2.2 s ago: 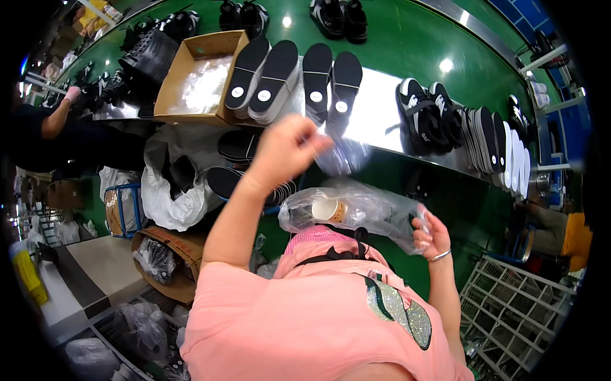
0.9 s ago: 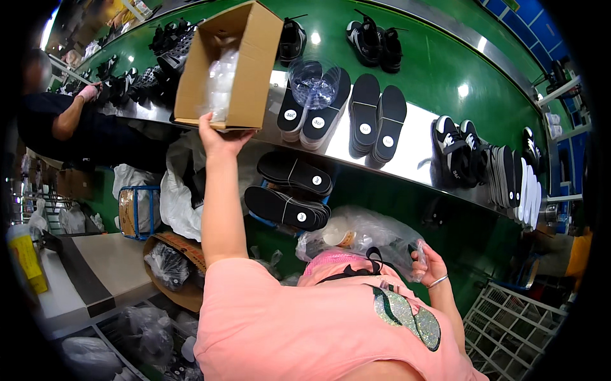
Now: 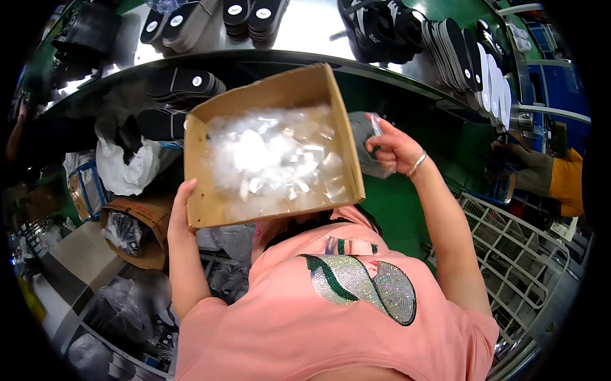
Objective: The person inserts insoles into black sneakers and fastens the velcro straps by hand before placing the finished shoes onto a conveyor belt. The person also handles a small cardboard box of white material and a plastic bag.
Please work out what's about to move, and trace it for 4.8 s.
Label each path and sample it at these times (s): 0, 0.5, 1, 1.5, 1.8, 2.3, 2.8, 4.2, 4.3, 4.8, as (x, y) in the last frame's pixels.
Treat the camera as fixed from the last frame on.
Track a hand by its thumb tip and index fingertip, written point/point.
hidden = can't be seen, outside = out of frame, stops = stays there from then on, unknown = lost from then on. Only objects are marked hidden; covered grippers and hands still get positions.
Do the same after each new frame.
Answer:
small brown cardboard box: (272, 148) (337, 163) (344, 147) (353, 167) (360, 175) (363, 191) (349, 192) (345, 189) (344, 192) (340, 212)
clear plastic bag: (368, 145) (376, 108) (344, 118) (346, 137) (346, 144) (328, 152) (329, 149) (346, 147) (351, 147) (397, 170)
pile of white plastic scraps: (275, 160) (326, 163) (335, 148) (348, 159) (351, 167) (358, 176) (337, 167) hidden hidden hidden
left hand: (192, 180)/(209, 174) (285, 175)/(298, 174) (350, 168)/(318, 176) (311, 158)/(322, 163) (314, 163)/(316, 168) (288, 152)/(290, 148) (297, 148)/(301, 148) (339, 182)/(324, 177) (340, 183)/(324, 180) (320, 239)/(312, 213)
right hand: (375, 143)/(366, 118) (395, 142)/(389, 117) (367, 172)/(379, 162) (393, 183)/(394, 175) (403, 194)/(400, 182) (404, 192)/(405, 189) (389, 186)/(388, 186) (383, 164)/(380, 159) (385, 163)/(381, 158) (395, 161)/(391, 157)

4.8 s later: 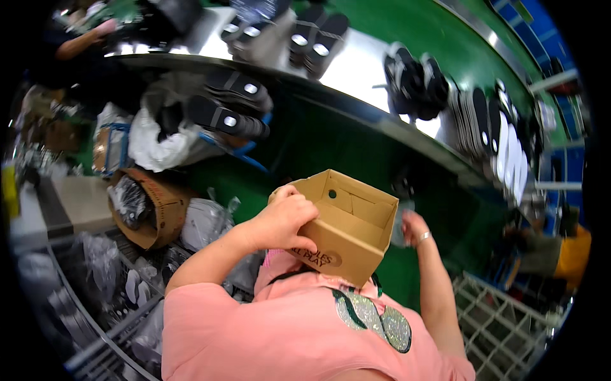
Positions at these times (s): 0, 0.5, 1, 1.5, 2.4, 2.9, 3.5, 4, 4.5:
small brown cardboard box: (339, 224) (133, 21) (197, 1) (212, 16) (208, 17) (218, 11) stops
clear plastic bag: (403, 224) (352, 207) (333, 180) (330, 165) (339, 173) (355, 159) (370, 152) (317, 166) (293, 147)
left hand: (313, 251)/(313, 222) (125, 85)/(103, 74) (176, 35)/(175, 21) (180, 54)/(182, 43) (217, 39)/(216, 30) (251, 51)/(253, 39) (299, 170)/(297, 163) (347, 210)/(350, 206) (277, 179)/(300, 178)
right hand: (403, 215)/(400, 212) (379, 223)/(380, 224) (356, 214)/(355, 211) (354, 209)/(354, 206) (346, 208)/(350, 206) (359, 164)/(358, 163) (472, 207)/(473, 192) (330, 191)/(322, 189) (294, 175)/(289, 173)

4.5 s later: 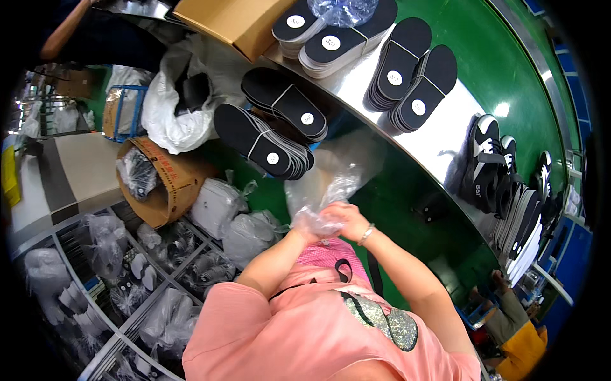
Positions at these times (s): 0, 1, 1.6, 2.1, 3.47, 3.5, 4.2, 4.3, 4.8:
clear plastic bag: (332, 179) (320, 155) (344, 152) hidden hidden hidden hidden hidden hidden
black sneaker with velcro strap: (485, 164) (485, 164) (485, 164) (487, 161) (499, 159) stops
black insole with size sticker: hidden hidden (528, 225) (527, 217) (491, 176) (490, 176) hidden hidden hidden
left hand: (306, 203)/(330, 208) (297, 167)/(301, 167) (358, 195)/(357, 189) (467, 173)/(469, 138) (505, 144)/(497, 143) (505, 144)/(497, 143) (501, 142)/(495, 140) stops
right hand: (328, 221)/(323, 216) (316, 174)/(316, 166) (424, 243)/(422, 234) (518, 225)/(523, 225) (480, 195)/(490, 193) (479, 203)/(489, 200) (470, 178)/(465, 173) (467, 178)/(462, 171) (469, 190)/(465, 190)

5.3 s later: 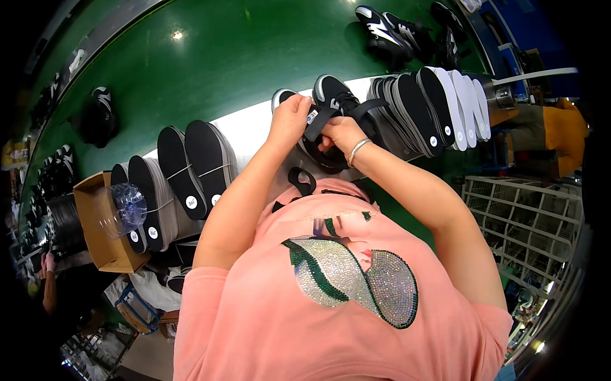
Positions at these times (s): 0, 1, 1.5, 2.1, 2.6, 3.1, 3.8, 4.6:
black sneaker with velcro strap: (311, 133) (298, 124) stops
black sneaker with velcro strap: (342, 103) (342, 103) (342, 103) (342, 103) (342, 103) (342, 103) (347, 122) (342, 119)
black insole with size sticker: (435, 105) (435, 105) (435, 105) (435, 98) (452, 71) (363, 107) (385, 160) (351, 136)
left hand: (307, 98)/(310, 106) (98, 210)/(89, 214) (129, 188)/(114, 191) (227, 198)/(200, 176) (239, 162)/(225, 141) (384, 104)/(380, 104) (360, 106)/(349, 96) (356, 103)/(351, 101)
right hand: (317, 125)/(315, 134) (378, 136)/(384, 119) (428, 113)/(428, 103) (434, 120)/(445, 107) (454, 101)/(457, 97) (371, 149)/(375, 138) (379, 152)/(381, 158) (362, 138)/(361, 135)

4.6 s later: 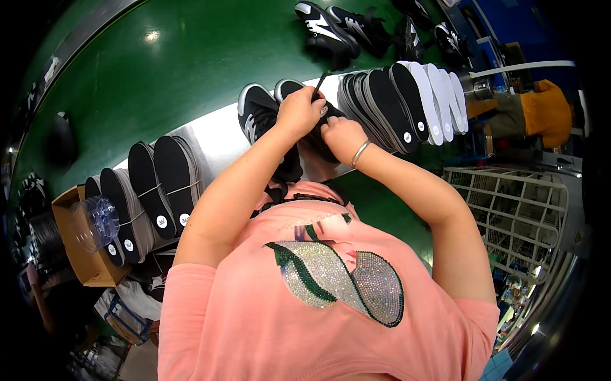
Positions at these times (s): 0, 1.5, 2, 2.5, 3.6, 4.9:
black sneaker with velcro strap: (263, 124) (263, 124) (263, 124) (263, 124) (249, 115) (149, 91)
black sneaker with velcro strap: (309, 119) (316, 121) (312, 127) (300, 116) (288, 126) (178, 78)
black sneaker with velcro strap: (326, 34) (326, 34) (326, 34) (326, 34) (326, 34) (260, 64)
black sneaker with velcro strap: (359, 30) (359, 30) (359, 30) (359, 30) (359, 30) (296, 60)
black insole with size sticker: (320, 135) hidden (320, 146) hidden (282, 148) hidden
left hand: (323, 101)/(319, 99) (322, 103)/(319, 100) (307, 111)/(304, 102) (309, 139)/(309, 132) (262, 141)/(250, 97) (261, 122)/(220, 98)
right hand: (332, 137)/(330, 133) (329, 117)/(323, 119) (362, 121)/(354, 125) (347, 139)/(342, 131) (313, 141)/(311, 132) (288, 108)/(294, 103)

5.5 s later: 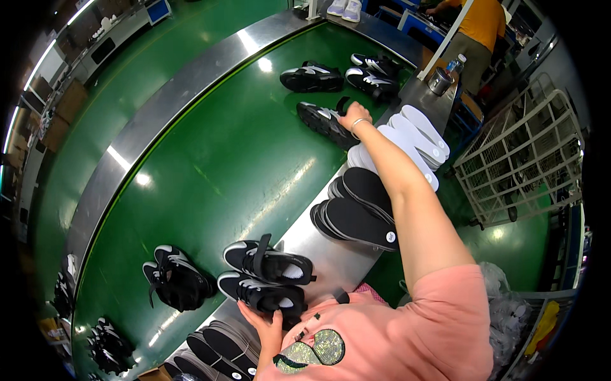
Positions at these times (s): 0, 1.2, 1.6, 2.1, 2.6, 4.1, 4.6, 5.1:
black sneaker with velcro strap: (263, 296) (262, 291) (251, 306) (253, 299) (262, 297) (263, 306) (265, 307) (258, 315)
black sneaker with velcro strap: (327, 124) (261, 222) stops
black insole with size sticker: (361, 224) (348, 222) (276, 288) (298, 293) (280, 291) hidden hidden (275, 313)
left hand: (278, 312)/(240, 301) (281, 301)/(250, 299) (250, 312)/(261, 323) (284, 292)/(264, 287) (250, 282)/(249, 280) (248, 285)/(247, 282) (250, 285)/(251, 280) (209, 305)/(211, 297)
right hand: (339, 120)/(352, 108) (353, 238)/(360, 222) (271, 300)/(277, 287) (318, 298)/(321, 292) (288, 296)/(285, 291) (301, 295)/(298, 289) (269, 296)/(271, 292) (281, 303)/(287, 303)

